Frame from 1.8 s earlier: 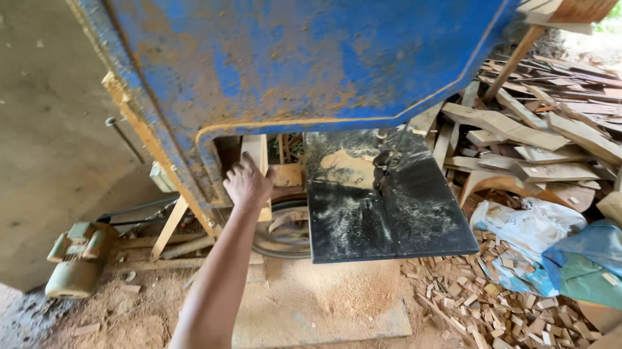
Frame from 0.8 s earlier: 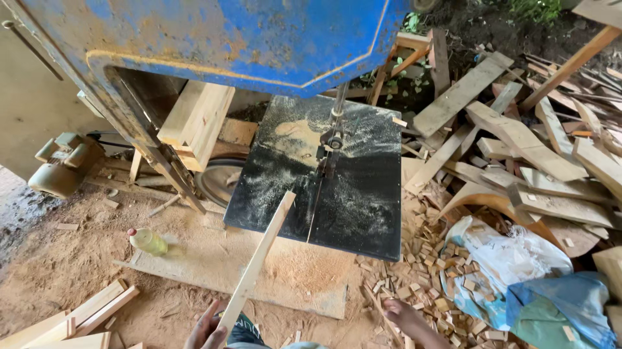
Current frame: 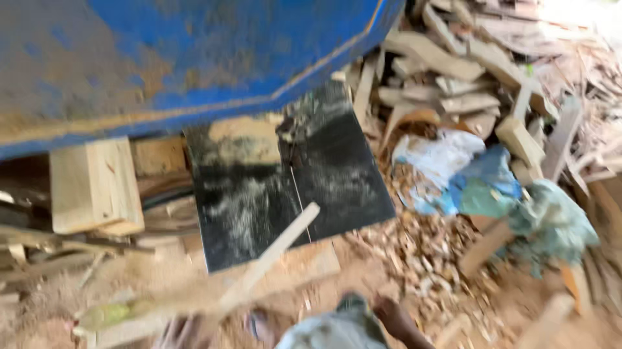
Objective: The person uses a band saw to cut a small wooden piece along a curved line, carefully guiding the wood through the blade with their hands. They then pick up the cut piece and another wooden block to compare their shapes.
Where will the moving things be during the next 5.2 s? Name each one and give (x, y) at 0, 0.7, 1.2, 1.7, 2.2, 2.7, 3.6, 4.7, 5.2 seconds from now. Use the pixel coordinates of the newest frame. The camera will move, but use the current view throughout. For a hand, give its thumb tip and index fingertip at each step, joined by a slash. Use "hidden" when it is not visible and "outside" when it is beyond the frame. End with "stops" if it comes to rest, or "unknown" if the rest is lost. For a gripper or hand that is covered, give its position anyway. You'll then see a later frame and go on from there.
long pale wooden strip: (238, 291) (344, 214) (365, 200) (357, 179) (356, 169) stops
left hand: (209, 330)/(202, 302) (300, 244)/(289, 219) (296, 234)/(290, 224) (288, 199)/(284, 186) (287, 195)/(283, 181) (287, 194)/(283, 180) (286, 191)/(283, 176) (270, 234)/(267, 218) (271, 241)/(270, 226)
right hand: (377, 308)/(378, 298) (332, 233)/(319, 217) (331, 217)/(327, 200) (325, 186)/(320, 172) (322, 179)/(319, 164) stops

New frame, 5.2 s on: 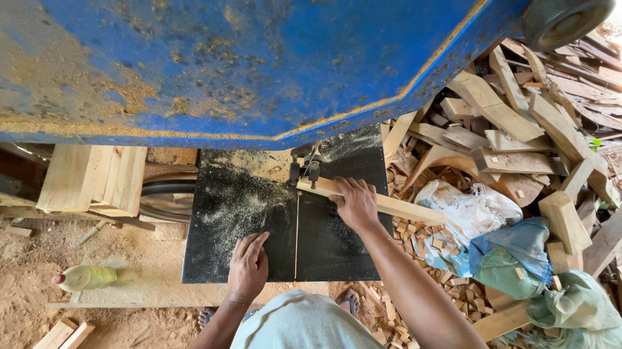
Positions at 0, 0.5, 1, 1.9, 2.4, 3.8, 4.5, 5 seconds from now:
long pale wooden strip: (372, 202) (373, 199) (380, 214) (366, 256) (391, 263) (364, 200) (365, 197) (365, 193)
left hand: (259, 248)/(263, 233) (261, 247)/(266, 232) (281, 248)/(283, 228) (403, 316)/(406, 291) (311, 285)/(315, 268) (288, 195)/(285, 193) stops
right hand: (332, 196)/(336, 180) (333, 193)/(337, 177) (334, 196)/(340, 181) (373, 256)/(391, 256) (389, 266)/(370, 233) (323, 200)/(323, 183) stops

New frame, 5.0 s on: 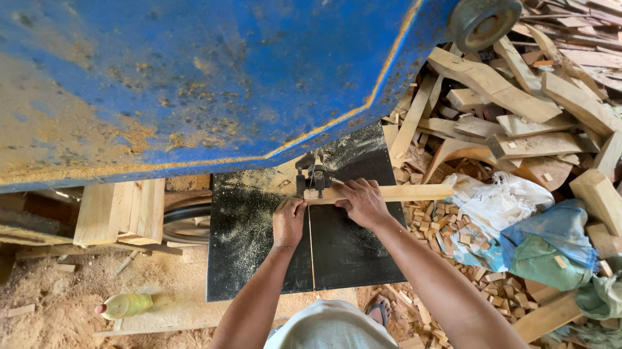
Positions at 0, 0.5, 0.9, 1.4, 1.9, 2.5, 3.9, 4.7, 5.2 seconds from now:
long pale wooden strip: (379, 194) (381, 192) (379, 191) (382, 189) (387, 192) (408, 266) (302, 300) (304, 266) (308, 264)
left hand: (304, 202)/(302, 202) (305, 202)/(301, 201) (304, 201)/(301, 201) (304, 198)/(303, 193) (301, 194)/(299, 187) (343, 264)/(334, 263) outside/(288, 329) (310, 348)/(294, 298) outside/(298, 298)
right hand: (337, 201)/(335, 185) (340, 199)/(336, 184) (339, 199)/(335, 183) (341, 199)/(337, 184) (343, 192)/(342, 175) (368, 239)/(371, 214) (285, 283)/(318, 247) (299, 260)/(316, 224) (297, 263)/(317, 222)

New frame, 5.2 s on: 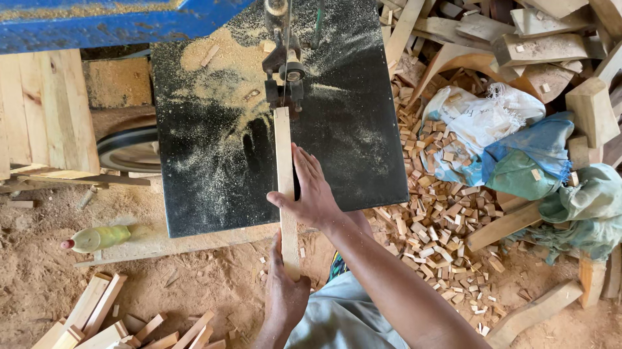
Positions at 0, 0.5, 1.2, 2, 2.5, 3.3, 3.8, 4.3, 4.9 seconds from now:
long pale wooden strip: (286, 194) (287, 192) (288, 191) (292, 188) (293, 186) (293, 184) (292, 183) (292, 182) (295, 192)
left hand: (300, 281)/(276, 231) (305, 280)/(279, 228) (307, 277)/(280, 226) (312, 275)/(285, 226) (313, 272)/(285, 224) (311, 271)/(284, 222) (309, 270)/(283, 220) (310, 269)/(282, 222) (311, 280)/(284, 230)
right hand: (272, 194)/(294, 145) (273, 189)/(295, 143) (275, 186)/(295, 142) (278, 185)/(298, 140) (280, 181)/(298, 137) (279, 179)/(298, 135) (279, 178)/(297, 134) (278, 179)/(298, 134) (281, 189)/(301, 143)

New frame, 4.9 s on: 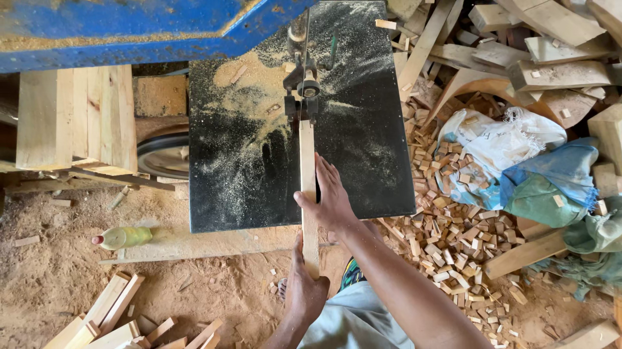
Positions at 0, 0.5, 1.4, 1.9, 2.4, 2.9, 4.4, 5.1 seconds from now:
long pale wooden strip: (308, 198) (309, 195) (312, 193) (313, 192) (314, 191) (312, 190) (302, 203) (292, 286)
left hand: (319, 283)/(296, 234) (320, 277)/(296, 231) (325, 276)/(299, 229) (328, 275)/(300, 229) (329, 271)/(302, 226) (327, 269)/(301, 226) (311, 290)/(290, 244) (291, 290)/(269, 266)
right hand: (295, 194)/(316, 153) (297, 190)/(318, 151) (300, 188)/(320, 150) (301, 188)/(320, 149) (301, 187)/(321, 147) (300, 184)/(319, 144) (290, 199)/(313, 158) (276, 329)/(291, 271)

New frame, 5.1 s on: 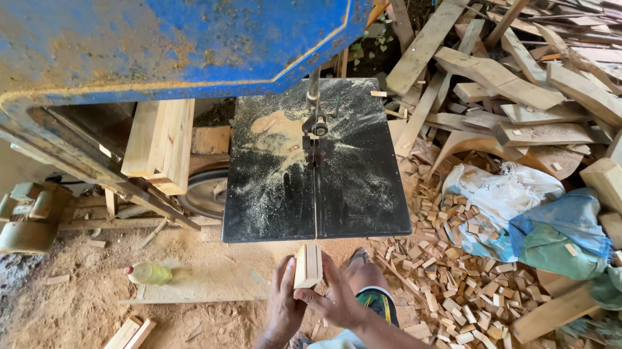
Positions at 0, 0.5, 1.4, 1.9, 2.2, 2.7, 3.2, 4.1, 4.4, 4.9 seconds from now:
long pale wooden strip: (308, 271) (249, 220) (251, 170) (252, 167) (253, 164) (253, 163) (252, 163) (252, 163) (251, 162) (262, 237)
left hand: (307, 287)/(291, 256) (284, 217)/(290, 195) (291, 179)/(286, 170) (293, 176)/(287, 164) (293, 174)/(288, 162) (293, 173)/(287, 161) (293, 172)/(287, 161) (293, 171)/(287, 159) (293, 170)/(286, 159) (283, 246)/(298, 227)
right hand: (295, 295)/(308, 252) (365, 196)/(376, 180) (364, 200)/(374, 185) (365, 199)/(375, 183) stops

